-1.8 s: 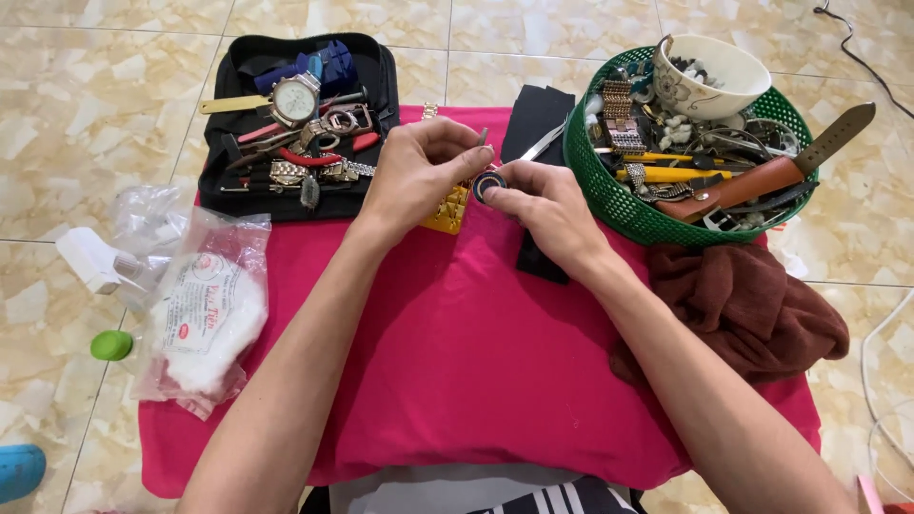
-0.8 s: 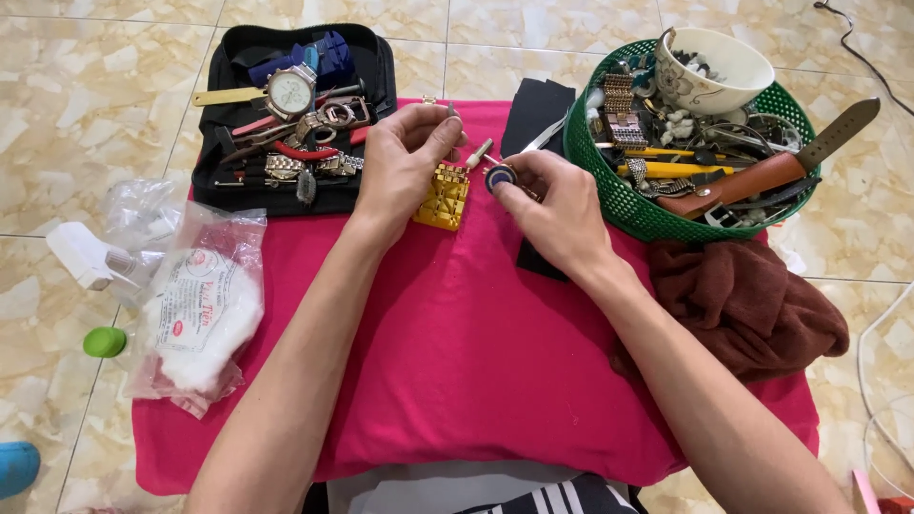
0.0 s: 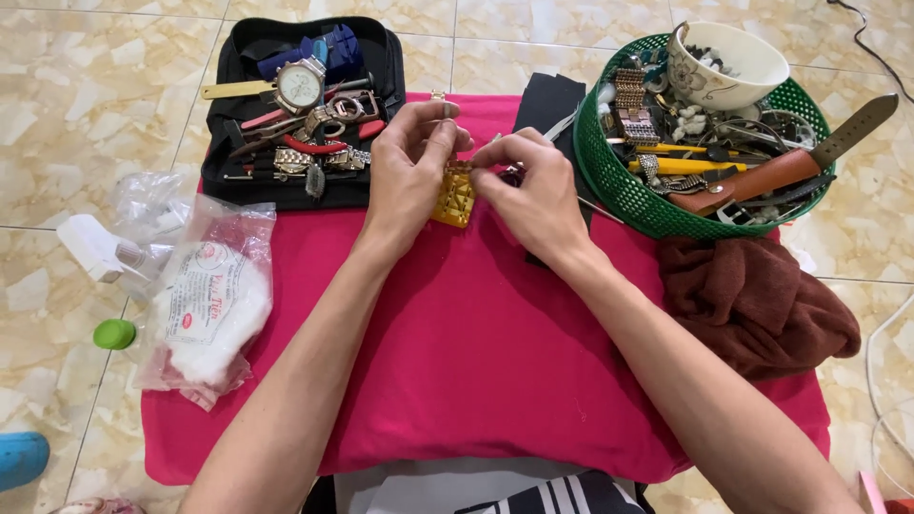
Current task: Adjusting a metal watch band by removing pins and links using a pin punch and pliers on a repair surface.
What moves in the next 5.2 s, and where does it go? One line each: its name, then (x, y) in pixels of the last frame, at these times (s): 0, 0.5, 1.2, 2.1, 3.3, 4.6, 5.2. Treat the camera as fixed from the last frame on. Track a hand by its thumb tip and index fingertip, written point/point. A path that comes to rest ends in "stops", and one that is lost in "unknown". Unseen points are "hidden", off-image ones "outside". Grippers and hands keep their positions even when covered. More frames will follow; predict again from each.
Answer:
yellow watch band holder block: (454, 197) (454, 197) (454, 197) (471, 191) (471, 179) stops
gold watch band segment: (460, 167) (476, 161) (486, 155) (416, 191) (434, 227) stops
thin metal pin punch: (447, 111) (451, 143) hidden (440, 161) stops
left hand: (452, 123)/(461, 110) (447, 149)/(461, 133) (488, 164)/(493, 150) (444, 178)/(448, 168) (396, 166)/(405, 151) (291, 160)/(260, 131) (277, 151)/(251, 131)
right hand: (474, 176)/(472, 163) (499, 160)/(490, 147) (492, 167)/(492, 139) (480, 227)/(465, 166) (483, 211)/(473, 160) stops

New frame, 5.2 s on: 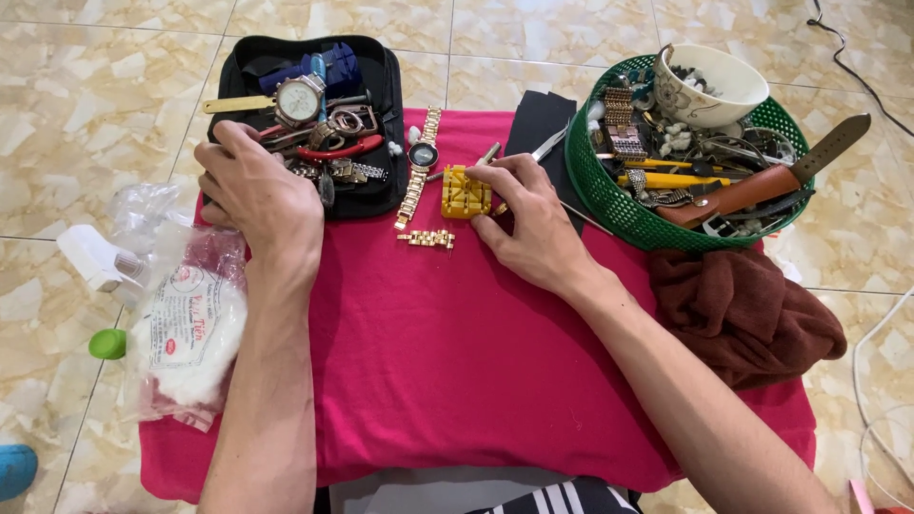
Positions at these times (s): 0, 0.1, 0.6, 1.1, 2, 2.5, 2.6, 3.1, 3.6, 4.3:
red-handled pliers: (323, 150) (323, 149) (326, 156) (324, 159) (324, 158) (379, 170) (390, 171) (482, 194) (473, 191) (472, 191)
large white-dial watch with tan strap: (297, 100) (297, 100) (297, 100) (297, 100) (297, 100) (297, 100) (297, 100) (297, 100) (277, 111) (278, 111)
left hand: (277, 164)/(252, 145) (273, 163)/(247, 148) (304, 187)/(262, 173) (283, 192)/(261, 164) (314, 184)/(272, 171) (373, 190)/(351, 181) (387, 180)/(370, 172) (480, 196)/(464, 180) (298, 130)/(280, 118) (262, 149)/(246, 144)
right hand: (479, 224)/(467, 177) (479, 224)/(468, 175) (478, 223)/(468, 175) (479, 224)/(468, 175) (479, 223)/(468, 175) (473, 223)/(466, 172) (471, 224)/(471, 165) (472, 206)/(470, 140) (468, 207)/(463, 172) (464, 207)/(462, 169)

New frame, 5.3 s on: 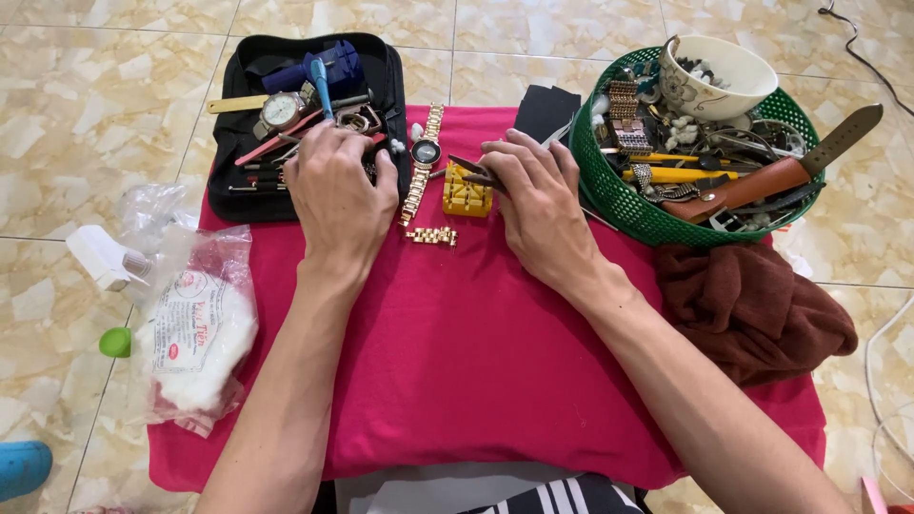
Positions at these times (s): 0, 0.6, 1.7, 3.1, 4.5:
yellow watch band holder block: (467, 190) (467, 190) (459, 174) (475, 133) (466, 137)
red-handled pliers: (486, 176) (486, 183) (505, 198) (506, 200) (519, 192)
left hand: (382, 155)/(372, 148) (432, 167)/(438, 161) (467, 206)/(460, 149) (469, 156)/(474, 97) (466, 221)/(454, 214)
right hand: (495, 190)/(480, 166) (486, 196)/(493, 178) (492, 205)/(503, 188) (486, 211)/(502, 188) (496, 199)/(512, 183)

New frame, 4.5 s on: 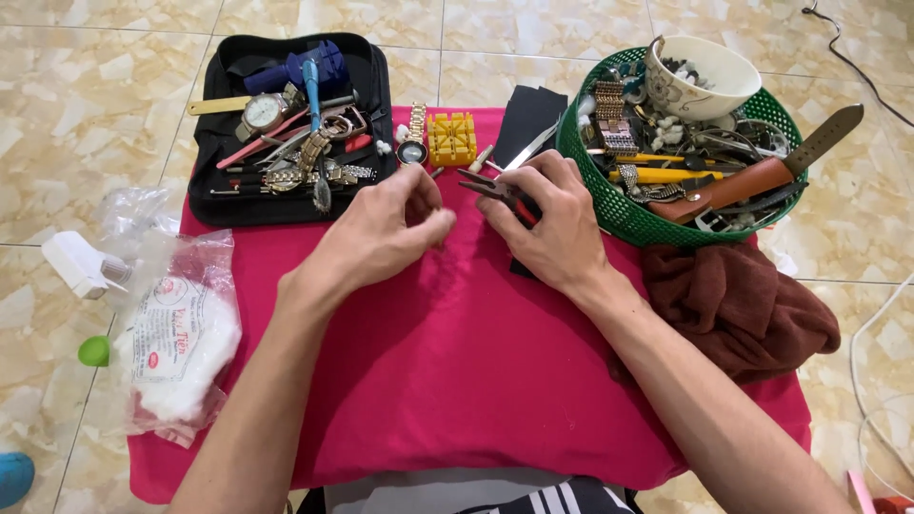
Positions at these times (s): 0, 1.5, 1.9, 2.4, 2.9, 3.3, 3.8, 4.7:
left hand: (453, 223)/(440, 215) (461, 186)/(427, 176) (458, 187)/(426, 171) (452, 179)/(428, 155) (445, 168)/(456, 183) (443, 170)/(455, 191) (441, 169)/(455, 190) (438, 167)/(450, 185)
right hand: (483, 200)/(499, 184) (485, 193)/(510, 188) (480, 194)/(507, 185) (483, 196)/(505, 189) (483, 195)/(514, 200) (481, 201)/(513, 201) (482, 204)/(514, 202) (481, 206)/(514, 211)

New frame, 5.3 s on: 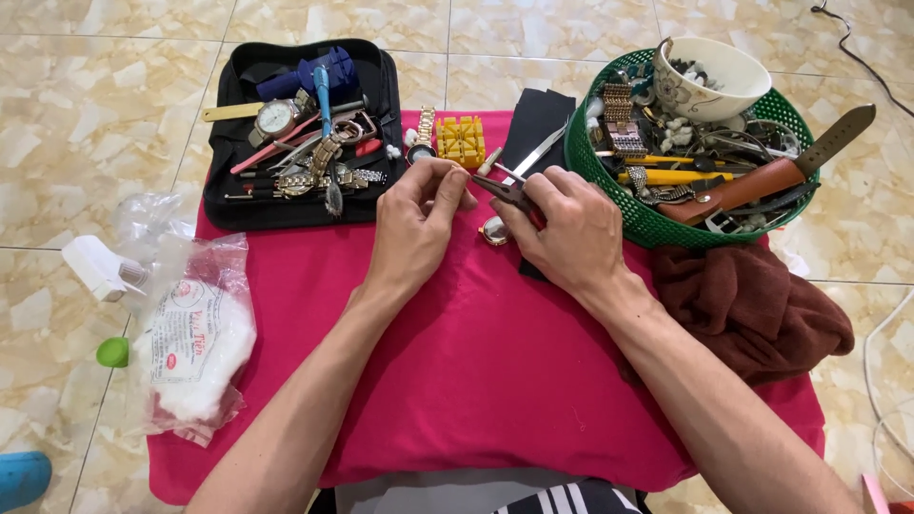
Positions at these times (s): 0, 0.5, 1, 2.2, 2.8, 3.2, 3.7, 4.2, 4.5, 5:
gold watch band segment: (457, 167) hidden hidden hidden hidden (443, 206) (464, 175) (462, 181) stops
red-handled pliers: (511, 194) (516, 193) (481, 228) (535, 177) (543, 170) (515, 198) (509, 195) stops
small watchmaker's hammer: (506, 170) (506, 170) (506, 170) (506, 170) (542, 139) stops
left hand: (462, 169)/(471, 178) (423, 154)/(439, 165) (421, 154)/(436, 167) (408, 160)/(424, 172) (435, 162)/(447, 178) (440, 161)/(449, 171) (459, 169)/(471, 179) (456, 172)/(469, 184) stops
right hand: (497, 205)/(532, 206) (506, 199)/(529, 198) (491, 231)/(491, 218) (517, 186)/(523, 181) (529, 174)/(535, 187) (500, 205)/(518, 193) (499, 204)/(514, 190) (500, 205)/(517, 189) (502, 206)/(516, 193) (497, 207)/(513, 196)

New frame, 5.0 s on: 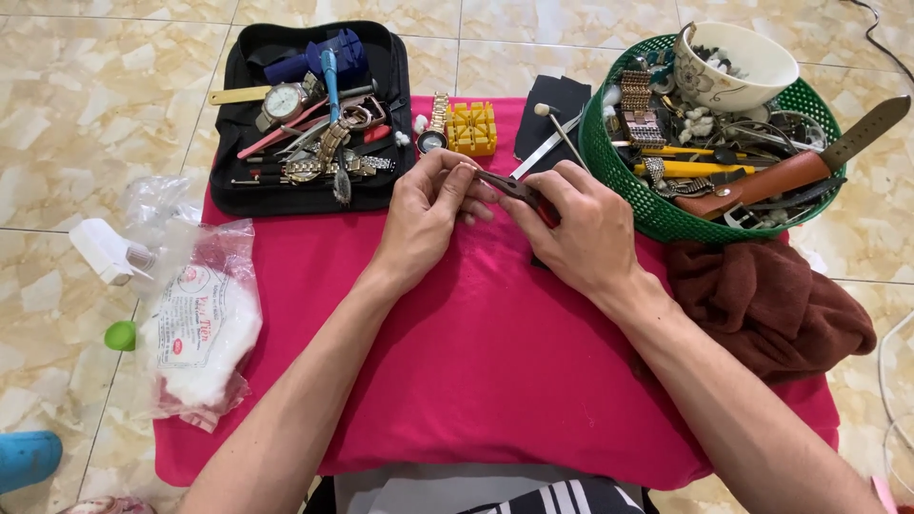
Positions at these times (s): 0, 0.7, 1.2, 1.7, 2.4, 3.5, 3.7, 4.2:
gold watch band segment: (468, 168) (472, 176) (470, 169) (470, 170) (467, 165) (475, 171) (471, 164) (461, 194)
red-handled pliers: (517, 188) (516, 189) (512, 186) (519, 187) (518, 188) (518, 189) (517, 189) (505, 205)
left hand: (467, 165)/(480, 172) (473, 165)/(481, 190) (465, 159)/(476, 181) (485, 172)/(489, 163) (478, 170)/(488, 193) (484, 182)/(477, 152) (480, 173)/(477, 165) (465, 157)/(469, 166)
right hand: (508, 198)/(525, 186) (512, 199)/(528, 190) (513, 200)/(526, 193) (514, 197)/(531, 190) (514, 196)/(532, 193) (518, 198)/(534, 195) (518, 198)/(534, 194) (507, 211)/(524, 206)

